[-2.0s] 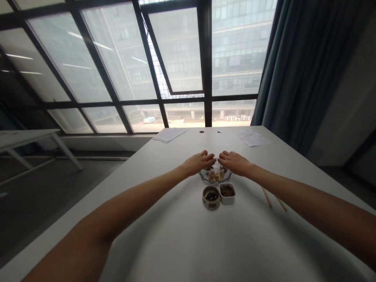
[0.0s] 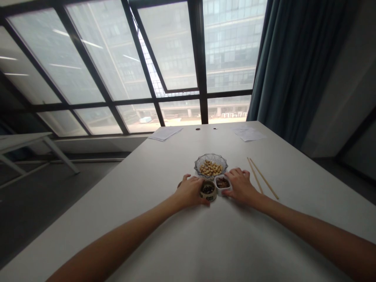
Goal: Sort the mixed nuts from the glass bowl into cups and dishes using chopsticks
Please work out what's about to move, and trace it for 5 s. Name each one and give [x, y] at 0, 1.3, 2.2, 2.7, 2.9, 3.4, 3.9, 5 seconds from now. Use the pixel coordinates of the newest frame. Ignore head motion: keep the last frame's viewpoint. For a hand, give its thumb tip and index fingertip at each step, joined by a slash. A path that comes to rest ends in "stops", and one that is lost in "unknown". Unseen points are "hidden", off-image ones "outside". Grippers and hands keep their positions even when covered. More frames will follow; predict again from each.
small green ceramic cup with black characters: [208, 191] [204, 160] [208, 156] [206, 157] [206, 154] [206, 156] [204, 156] [201, 152]
small white square dish: [222, 184] [219, 159] [218, 156] [224, 158] [222, 157] [219, 157] [218, 152] [227, 146]
left hand: [210, 207]/[208, 184] [202, 159]/[213, 157] [202, 161]/[213, 150] [200, 156]/[214, 154] [200, 155]/[212, 151] [203, 166]/[209, 150] [204, 167]/[207, 152] [200, 163]/[205, 145]
right hand: [224, 189]/[225, 179] [220, 158]/[214, 157] [223, 157]/[214, 148] [230, 162]/[221, 152] [226, 164]/[219, 150] [224, 163]/[216, 150] [220, 160]/[212, 149] [230, 148]/[225, 139]

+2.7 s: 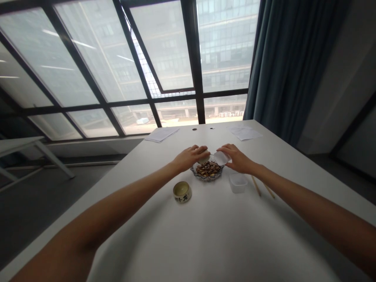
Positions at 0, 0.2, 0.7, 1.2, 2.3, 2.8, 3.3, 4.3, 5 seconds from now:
small green ceramic cup with black characters: [203, 157] [202, 155] [202, 157] [200, 157] [197, 153] [196, 161] [203, 158] [198, 162] [192, 194]
small white square dish: [220, 158] [218, 157] [215, 157] [215, 153] [222, 146] [231, 155] [224, 149] [230, 148] [218, 197]
left hand: [196, 157]/[210, 154] [196, 156]/[208, 151] [199, 167]/[205, 151] [201, 168]/[203, 153] [196, 164]/[201, 146] [195, 175]/[202, 150] [205, 167]/[204, 153] [199, 174]/[202, 152] [196, 207]/[198, 181]
right hand: [227, 162]/[217, 152] [222, 164]/[215, 151] [220, 163]/[212, 150] [217, 160]/[208, 149] [225, 148]/[220, 140] [238, 154]/[222, 152] [221, 146]/[222, 136] [234, 150]/[233, 144] [222, 207]/[217, 187]

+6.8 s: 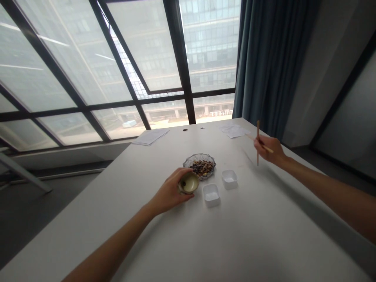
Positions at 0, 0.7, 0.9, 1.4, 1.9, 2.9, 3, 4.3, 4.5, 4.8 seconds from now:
wooden chopsticks: [260, 144] [217, 162] [212, 168] [217, 171] [221, 164] [228, 158] [230, 157] [251, 143] [251, 142] [266, 148]
small green ceramic cup with black characters: [189, 183] [188, 171] [187, 172] [193, 168] [195, 162] [194, 164] [193, 164] [227, 158] stops
left hand: [191, 194]/[193, 172] [194, 181]/[191, 160] [192, 182]/[191, 162] [196, 177]/[196, 159] [193, 169]/[200, 154] [187, 169]/[200, 158] [187, 169]/[200, 157] [229, 165]/[228, 154] unknown
right hand: [254, 141]/[257, 147] [207, 162]/[211, 165] [206, 168]/[207, 174] [207, 171]/[211, 179] [210, 165]/[214, 172] [215, 156]/[215, 164] [217, 154]/[217, 162] [240, 150]/[239, 156] stops

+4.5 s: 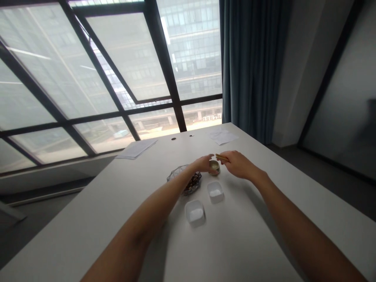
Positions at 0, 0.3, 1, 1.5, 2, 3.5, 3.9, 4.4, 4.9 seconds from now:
wooden chopsticks: [225, 158] [244, 162] [235, 177] [250, 165] [251, 160] [258, 176] [255, 175] [256, 176] [263, 147]
wide green ceramic cup with black characters: [155, 220] [155, 220] [155, 220] [155, 220] [155, 220] [210, 194] [217, 186] stops
small white square dish: [216, 192] [216, 192] [216, 192] [229, 173] [233, 166] [229, 167] stops
small white square dish: [195, 213] [195, 213] [195, 213] [195, 213] [195, 213] [239, 183] [237, 179] [235, 180] [233, 185]
scalloped glass bowl: [184, 180] [184, 180] [183, 182] [171, 188] stops
right hand: [223, 160]/[222, 166] [223, 159]/[225, 165] [213, 195]/[218, 186] [230, 180]/[226, 169] [233, 171]/[228, 159] [243, 189]/[234, 173] [241, 186]/[229, 171] [240, 186]/[229, 170] [267, 126]/[245, 138]

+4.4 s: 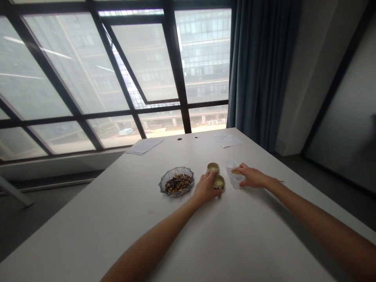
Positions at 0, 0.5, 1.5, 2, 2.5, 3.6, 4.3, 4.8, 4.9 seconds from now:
wooden chopsticks: [257, 177] [265, 147] [283, 134] [271, 136] [210, 153] [193, 166] [198, 159] stops
left hand: [221, 191]/[219, 172] [200, 214]/[205, 210] [240, 185]/[238, 169] [215, 192]/[218, 191] [190, 214]/[195, 212] [192, 213]/[193, 220] [190, 219]/[195, 216] [192, 232]/[200, 230] [195, 233]/[203, 233]
right hand: [241, 185]/[232, 170] [269, 129]/[249, 140] [313, 116]/[280, 130] [275, 117]/[257, 133] [205, 145]/[205, 152] [189, 160]/[191, 165] [196, 153]/[194, 157] [194, 150]/[195, 158] [194, 149]/[195, 157]

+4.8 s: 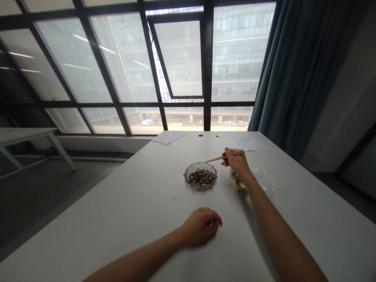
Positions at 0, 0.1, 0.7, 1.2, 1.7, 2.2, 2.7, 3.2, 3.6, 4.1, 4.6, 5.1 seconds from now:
wooden chopsticks: [226, 157] [226, 157] [227, 157] [228, 157] [212, 161] [211, 167] [204, 172] [204, 172] [238, 153] [257, 154] [254, 152] [233, 158]
small nut: hidden hidden hidden hidden hidden hidden hidden hidden [215, 157] [237, 163] hidden hidden
left hand: [214, 226]/[221, 227] [217, 229]/[224, 230] [230, 221]/[236, 223] [230, 220]/[236, 220] stops
right hand: [224, 148]/[223, 156] [224, 147]/[224, 156] [226, 145]/[223, 156] [227, 145]/[224, 157] [209, 152]/[209, 163] [209, 156]/[209, 167] [201, 168]/[204, 175] [201, 166]/[205, 175] [233, 146]/[233, 154] [252, 146]/[254, 153] [252, 144]/[250, 150] [231, 145]/[230, 157]

